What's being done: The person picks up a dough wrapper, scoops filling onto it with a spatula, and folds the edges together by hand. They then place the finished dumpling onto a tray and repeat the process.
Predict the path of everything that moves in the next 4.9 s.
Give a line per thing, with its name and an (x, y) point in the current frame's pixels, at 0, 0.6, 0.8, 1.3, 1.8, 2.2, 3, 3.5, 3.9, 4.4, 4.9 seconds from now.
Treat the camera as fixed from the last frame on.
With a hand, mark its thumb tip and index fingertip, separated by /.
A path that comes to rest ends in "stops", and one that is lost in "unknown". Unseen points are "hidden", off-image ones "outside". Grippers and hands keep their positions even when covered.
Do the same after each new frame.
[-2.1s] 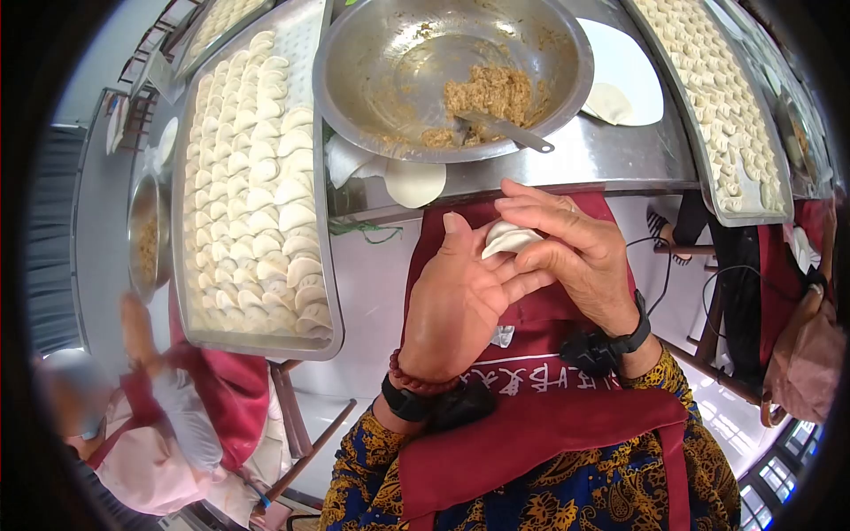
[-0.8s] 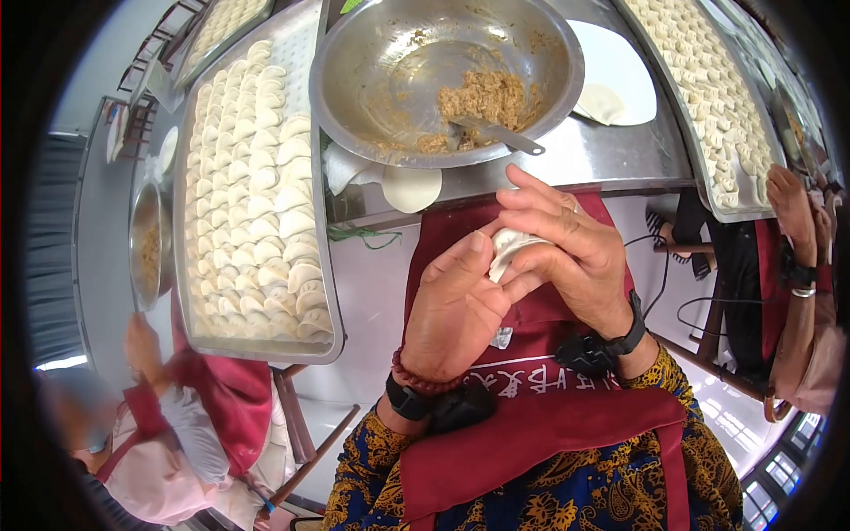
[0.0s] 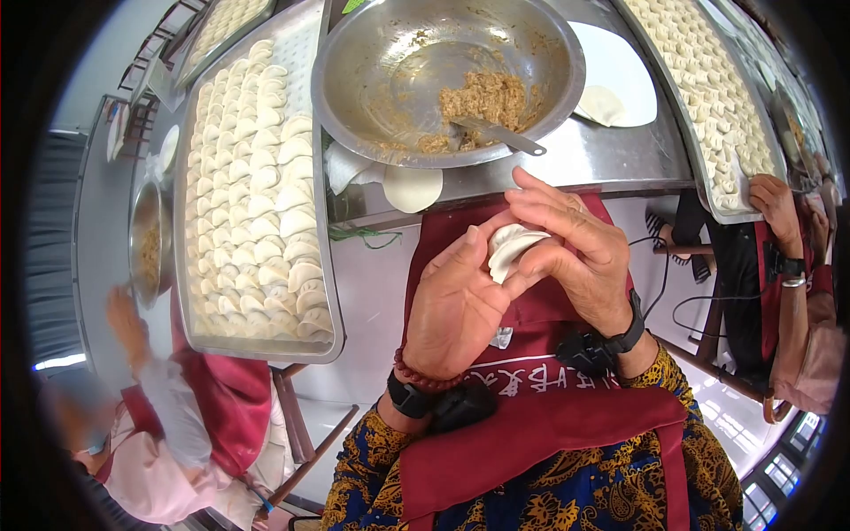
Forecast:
folded crescent dumpling: (513, 248) (507, 260) (520, 251) (504, 270) (503, 276) (507, 260) (497, 269) (512, 258) (507, 255) (506, 264) (637, 212)
left hand: (474, 225)/(519, 209) (478, 228)/(520, 215) (472, 228)/(514, 216) (467, 226)/(512, 226) (466, 225)/(520, 229) (451, 218)/(512, 218) (455, 218)/(518, 220) (441, 217)/(521, 235) (441, 222)/(513, 230) (466, 212)/(528, 223) (475, 215)/(532, 237)
right hand: (518, 250)/(514, 218) (525, 249)/(517, 243) (518, 255)/(508, 235) (514, 258)/(505, 250) (511, 267)/(503, 265) (510, 258)/(498, 244) (513, 257)/(497, 250) (544, 216)/(518, 199) (524, 261)/(513, 224) (530, 263)/(523, 251) (643, 195)/(633, 186)

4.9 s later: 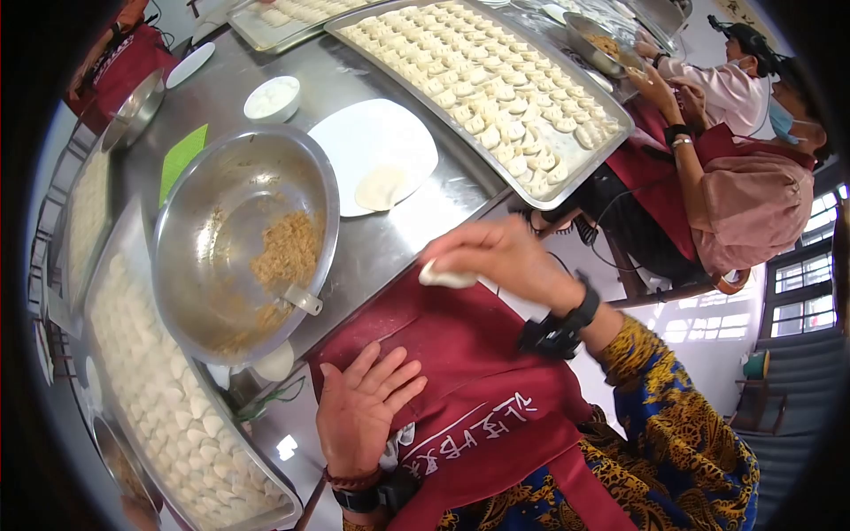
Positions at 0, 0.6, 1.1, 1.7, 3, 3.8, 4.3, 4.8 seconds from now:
folded crescent dumpling: (446, 276) (371, 372) (278, 402) (141, 328) (162, 320) stops
round dough wrapper: (274, 362) (274, 362) (274, 362) (274, 362) (274, 362) (274, 362) (297, 362) (321, 369)
left hand: (317, 366)/(378, 348) (314, 374)/(366, 353) (300, 377)/(339, 358) (297, 386)/(327, 368) (285, 387)/(308, 364) (290, 382)/(308, 374) (305, 390)/(323, 381) (288, 385)/(321, 356)
right hand: (439, 262)/(428, 259) (361, 365)/(347, 364) (257, 394)/(240, 404) (130, 333)/(135, 326) (123, 329)/(123, 317) (326, 359)/(326, 362) (303, 353)/(316, 373) (318, 365)/(312, 375)

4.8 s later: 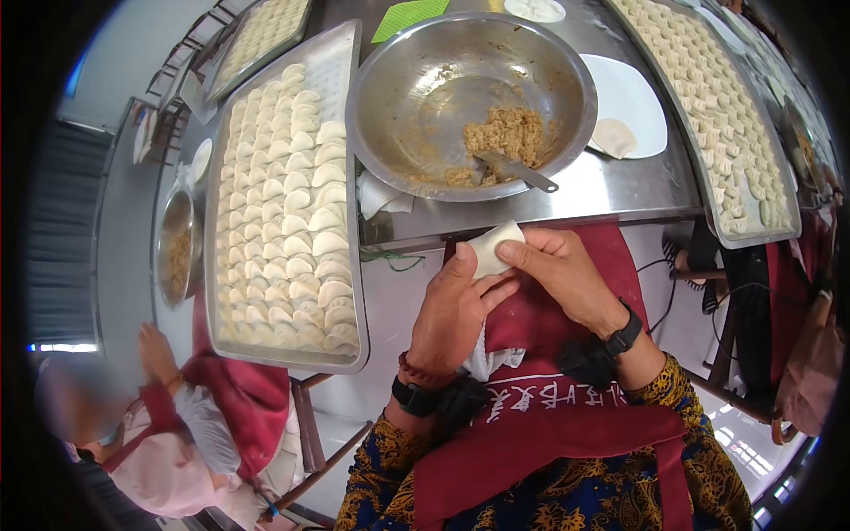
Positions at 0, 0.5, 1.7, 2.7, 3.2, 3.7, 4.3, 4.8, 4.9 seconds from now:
round dough wrapper: (494, 250) (486, 260) (497, 253) (474, 262) (469, 263) (464, 258) (467, 245) stops
flat metal spatula: (518, 170) (518, 170) (518, 170) (518, 170) (517, 164) (537, 108) (524, 157) (544, 164) (548, 172)
left hand: (458, 244)/(496, 239) (483, 263)/(497, 243) (459, 247)/(504, 234) (443, 247)/(471, 228) (449, 243)/(472, 232) (420, 233)/(460, 224) (407, 216)/(459, 200) (404, 211)/(457, 190) (404, 213)/(459, 192)
right hand: (506, 242)/(487, 248) (507, 256)/(496, 258) (506, 282)/(508, 269) (568, 200)/(585, 162) (536, 181)/(540, 159) (569, 111)/(564, 98) (555, 140)/(550, 135) (589, 134)/(570, 144) (599, 141)/(575, 149)

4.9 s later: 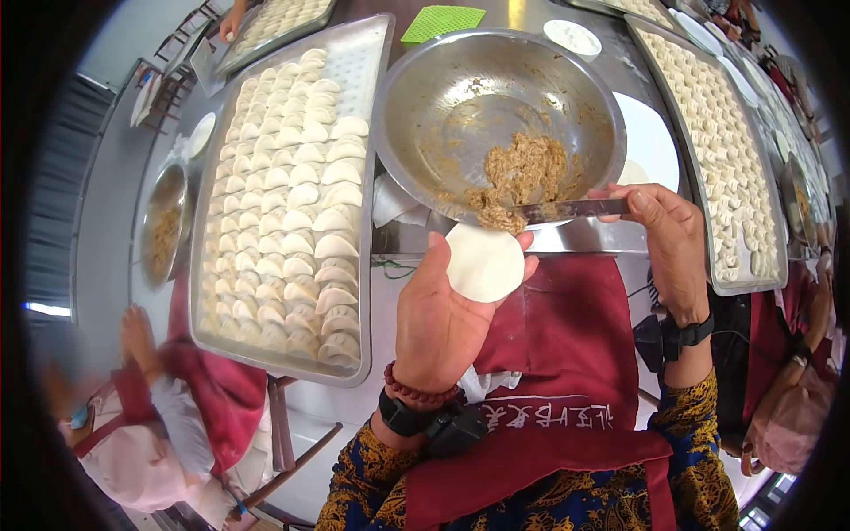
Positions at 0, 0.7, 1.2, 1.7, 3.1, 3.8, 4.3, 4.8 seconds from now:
round dough wrapper: (483, 262) (478, 277) (473, 279) (487, 280) (507, 288) (467, 287) (474, 290) (496, 301)
flat metal spatula: (574, 208) (521, 290) (607, 262) (541, 208) (496, 135) (498, 130) (507, 121) (538, 123)
left hand: (433, 232)/(489, 218) (416, 253)/(485, 240) (416, 254)/(476, 247) (431, 251)/(490, 244) (467, 256)/(517, 258) (434, 261)/(481, 259) (441, 263)/(485, 261) (463, 269)/(508, 270)
right hand: (634, 192)/(608, 193) (572, 343)/(573, 329) (636, 293)/(638, 274) (578, 224)/(578, 209) (519, 129)/(536, 137) (482, 135)/(515, 139) (501, 120)/(520, 132) (569, 107)/(577, 108)

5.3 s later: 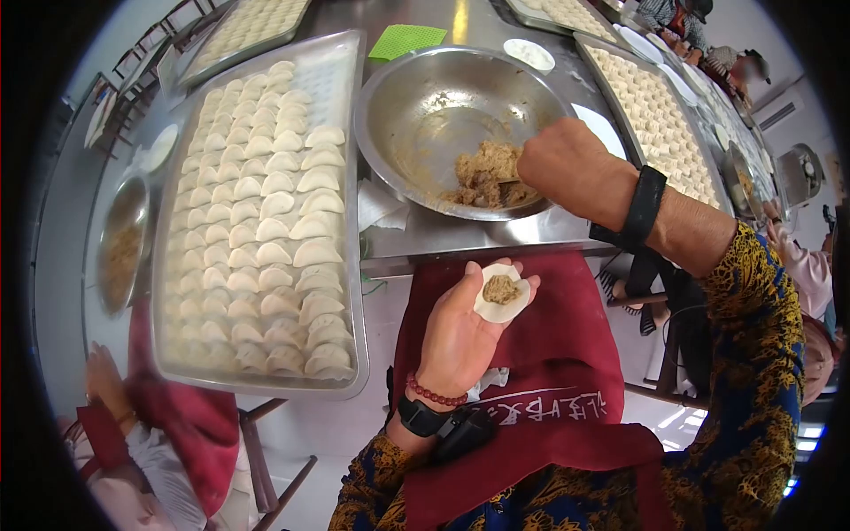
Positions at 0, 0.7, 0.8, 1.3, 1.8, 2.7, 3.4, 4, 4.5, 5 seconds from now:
round dough wrapper: (501, 292) (498, 288) (513, 290) (549, 284) (538, 286) (551, 272) (551, 285) (558, 285) (558, 299) (545, 303)
flat metal spatula: (509, 181) (555, 174) stops
left hand: (468, 264)/(507, 264) (447, 261)/(493, 248) (461, 258)/(510, 251) (569, 289)/(572, 269) (559, 290)/(561, 264) (561, 275)/(547, 239) (563, 292)/(550, 248) (561, 294)/(560, 257) (554, 282)/(554, 269) (526, 272)/(551, 273)
right hand: (550, 171)/(549, 176) (537, 307)/(536, 278) (543, 309)/(544, 284) (562, 292)/(559, 283) (558, 281)/(550, 267) (577, 262)/(557, 258) (571, 271)/(558, 254) (572, 278)/(567, 279) (559, 299)/(553, 279) (561, 292)/(559, 289)

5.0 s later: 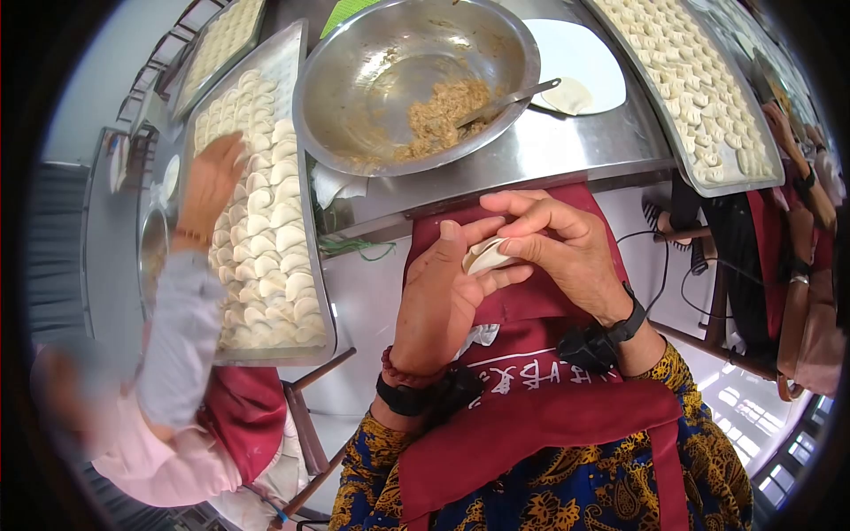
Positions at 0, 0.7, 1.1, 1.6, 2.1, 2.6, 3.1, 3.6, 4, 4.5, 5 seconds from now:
round dough wrapper: (489, 256) (491, 250) (492, 252) (481, 259) (477, 242) (481, 252) (474, 260) (485, 240) (490, 247) (487, 254) (479, 244)
left hand: (449, 225)/(500, 219) (467, 243)/(492, 219) (476, 242)/(502, 230) (433, 209)/(494, 217) (436, 211)/(496, 212) (461, 223)/(498, 214) (448, 216)/(497, 211) (448, 216)/(498, 213) (464, 218)/(502, 209) (450, 215)/(501, 212) (452, 221)/(498, 211)
right hand: (511, 242)/(506, 238) (503, 243)/(494, 233) (498, 252)/(485, 232) (497, 249)/(494, 241) (494, 243)/(486, 228) (496, 247)/(491, 239) (493, 253)/(482, 239) (492, 245)/(484, 229) (493, 248)/(488, 236) (491, 254)/(481, 240) (491, 245)/(485, 243)

